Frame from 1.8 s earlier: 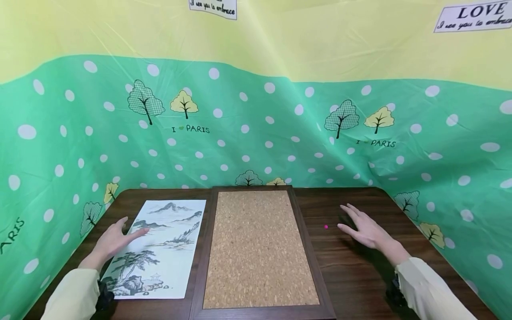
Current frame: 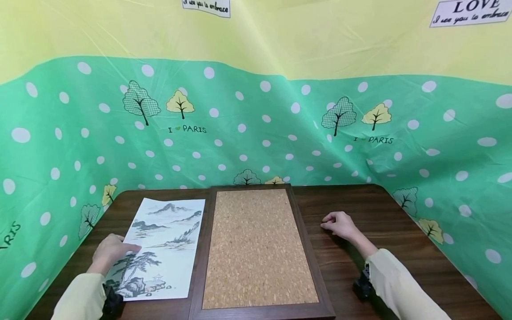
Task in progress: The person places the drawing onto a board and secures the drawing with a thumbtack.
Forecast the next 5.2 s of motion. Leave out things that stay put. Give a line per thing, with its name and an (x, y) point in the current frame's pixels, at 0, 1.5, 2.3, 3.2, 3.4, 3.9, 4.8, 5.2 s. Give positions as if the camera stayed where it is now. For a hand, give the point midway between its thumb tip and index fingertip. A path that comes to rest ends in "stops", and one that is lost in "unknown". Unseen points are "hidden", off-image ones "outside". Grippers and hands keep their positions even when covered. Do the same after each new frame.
ink landscape drawing: (163, 245) (157, 244) (166, 220) (244, 227) (252, 234) (256, 240) (258, 243) (257, 245)
pink thumbtack: (322, 223) (327, 228) (327, 222) (314, 222) (311, 223) (306, 224) (292, 221) (290, 221)
left hand: (136, 249) (132, 238) (135, 218) (215, 226) (224, 231) (229, 237) (231, 242) (231, 241)
right hand: (332, 226) (336, 230) (336, 224) (322, 222) (320, 224) (314, 225) (300, 223) (299, 224)

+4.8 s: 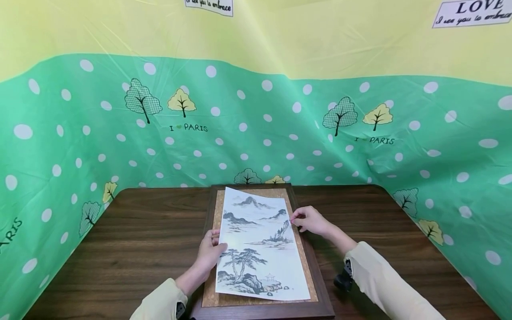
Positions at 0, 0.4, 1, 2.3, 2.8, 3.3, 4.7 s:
pink thumbtack: (292, 220) (291, 221) (282, 216) (259, 210) (253, 205) stops
left hand: (231, 241) (231, 240) (227, 240) (210, 243) stops
right hand: (300, 223) (299, 223) (289, 220) (264, 211) (258, 206) (255, 200) (258, 199)

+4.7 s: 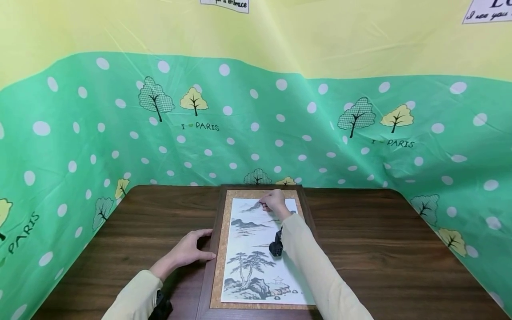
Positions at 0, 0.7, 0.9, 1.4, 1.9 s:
right hand: (268, 200) (268, 201) (267, 201) (277, 203) (290, 206)

